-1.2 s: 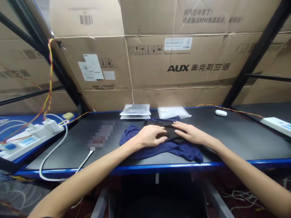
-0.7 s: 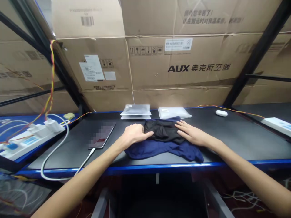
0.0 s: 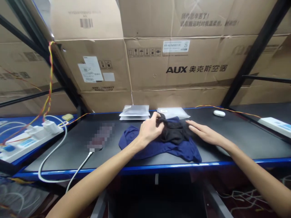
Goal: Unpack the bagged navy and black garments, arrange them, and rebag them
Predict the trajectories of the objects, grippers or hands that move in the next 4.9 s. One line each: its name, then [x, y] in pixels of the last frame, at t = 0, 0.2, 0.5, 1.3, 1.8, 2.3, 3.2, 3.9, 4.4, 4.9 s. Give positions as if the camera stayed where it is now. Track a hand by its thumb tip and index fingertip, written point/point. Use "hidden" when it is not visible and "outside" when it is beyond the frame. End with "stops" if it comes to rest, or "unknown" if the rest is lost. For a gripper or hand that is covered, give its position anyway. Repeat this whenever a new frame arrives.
black garment: [172, 130] [176, 127] [177, 128] [171, 131] [172, 131] [170, 133] [172, 133] [173, 126] [167, 133] [166, 130]
frosted plastic bag: [173, 113] [173, 113] [173, 113] [173, 113] [173, 113] [170, 118] [158, 118] stops
left hand: [162, 124]/[162, 119] [179, 137]/[182, 127] [180, 140]/[179, 129] [155, 128]/[158, 123] [162, 119]/[163, 121] [156, 127]/[159, 125] [151, 126]/[153, 126] [153, 127]/[157, 123] [156, 129]/[161, 125] [154, 128]/[160, 124]
right hand: [189, 128]/[184, 121] [190, 132]/[186, 125] [190, 128]/[184, 122] [172, 140]/[166, 128] [172, 140]/[166, 128] [172, 139]/[166, 128] [177, 138]/[168, 131] [179, 129]/[173, 124] [171, 139]/[160, 132] [167, 137]/[158, 131]

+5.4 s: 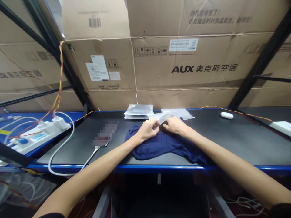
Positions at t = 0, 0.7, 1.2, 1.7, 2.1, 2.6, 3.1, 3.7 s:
left hand: [158, 128]/[159, 127] [157, 127]/[159, 127] [156, 126]/[158, 126] [156, 128]/[159, 128] [155, 127]/[158, 127] [156, 128]/[158, 128] [156, 129]/[159, 129] [151, 130]/[165, 125]
right hand: [163, 125]/[163, 123] [166, 127]/[161, 127] [164, 129]/[163, 125] [166, 123]/[162, 122] [165, 131]/[160, 123] [161, 131]/[161, 126] [163, 130]/[166, 128] [185, 128]/[179, 126]

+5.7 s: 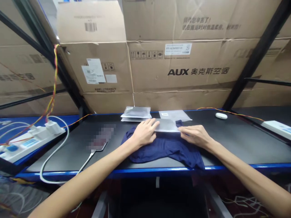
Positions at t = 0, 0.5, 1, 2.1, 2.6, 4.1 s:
navy garment: [161, 147] [161, 147] [161, 147] [161, 144] [161, 143] [158, 141]
frosted plastic bag: [165, 125] [153, 111] [138, 108] stops
left hand: [154, 132]/[158, 123] [145, 115]/[152, 109] [139, 115]/[139, 107] [153, 129]/[155, 125] [147, 126]/[148, 123] [136, 160]/[140, 150]
right hand: [182, 132]/[179, 133] [182, 131]/[178, 129] [179, 133]/[174, 131] [166, 132]/[162, 127] [177, 123]/[176, 125] [189, 158]/[182, 149]

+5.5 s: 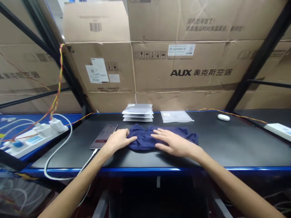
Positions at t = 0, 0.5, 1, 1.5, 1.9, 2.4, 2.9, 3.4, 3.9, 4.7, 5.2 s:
navy garment: [157, 139] [156, 136] [169, 137] [163, 135] [161, 134] [172, 135] [164, 138] [171, 141] [174, 141] [174, 138] [167, 135]
frosted plastic bag: [176, 116] [176, 116] [176, 116] [176, 116] [176, 116] [176, 116] [176, 116] [176, 116] [169, 121] [167, 123] [170, 123]
left hand: [136, 136]/[128, 139] [138, 124]/[140, 117] [167, 144]/[166, 139] [150, 135]/[140, 139] [146, 126]/[145, 123] [178, 155]/[179, 139] [149, 139]/[148, 129] [159, 131]/[163, 123] [162, 133]/[163, 127] [156, 129]/[160, 129] [161, 130]/[164, 128]
right hand: [157, 147]/[152, 137] [172, 139]/[168, 132] [180, 139]/[175, 131] [179, 139]/[174, 132] [186, 142]/[182, 132] [188, 142]/[183, 134] [167, 146]/[161, 131] [173, 148]/[166, 133] [179, 155]/[170, 134] [180, 144]/[171, 136] [174, 144]/[162, 135]

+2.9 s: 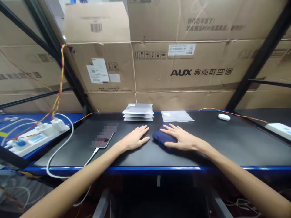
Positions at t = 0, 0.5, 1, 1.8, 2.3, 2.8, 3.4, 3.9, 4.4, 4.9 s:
navy garment: [165, 137] [171, 141] [174, 140] [174, 138] [167, 135] [167, 128] [168, 127] [170, 124] [171, 121] [166, 124]
frosted plastic bag: [176, 116] [176, 116] [169, 120] [167, 122] [170, 122] [169, 120] [168, 120] [170, 120] [170, 121] [166, 123]
left hand: [150, 138]/[149, 129] [160, 131]/[163, 123] [162, 132]/[164, 126] [156, 128]/[161, 129] [161, 130]/[165, 127] [160, 128]/[162, 126] [158, 127]/[160, 126] [158, 130]/[162, 129] [157, 130]/[162, 130] [151, 128]/[155, 128]
right hand: [167, 145]/[161, 130] [173, 147]/[166, 133] [179, 154]/[170, 133] [180, 144]/[171, 135] [174, 143]/[163, 135] [167, 129]/[164, 126] [168, 133]/[164, 127] unknown

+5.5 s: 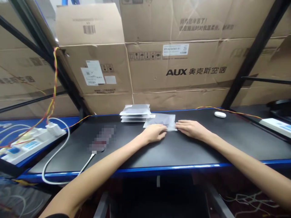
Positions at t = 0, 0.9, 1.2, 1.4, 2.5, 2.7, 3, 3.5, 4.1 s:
navy garment: [162, 122] [162, 121] [162, 121] [166, 123] [167, 126] [156, 108] hidden hidden hidden
frosted plastic bag: [161, 122] [160, 121] [161, 121] [164, 122] [165, 126] [154, 108] [138, 105] stops
left hand: [166, 134]/[169, 131] [170, 132]/[171, 129] [169, 131]/[169, 132] [165, 130]/[164, 132] [160, 129]/[166, 123] [147, 115]/[153, 107] [138, 111]/[140, 105] [149, 126]/[151, 120] unknown

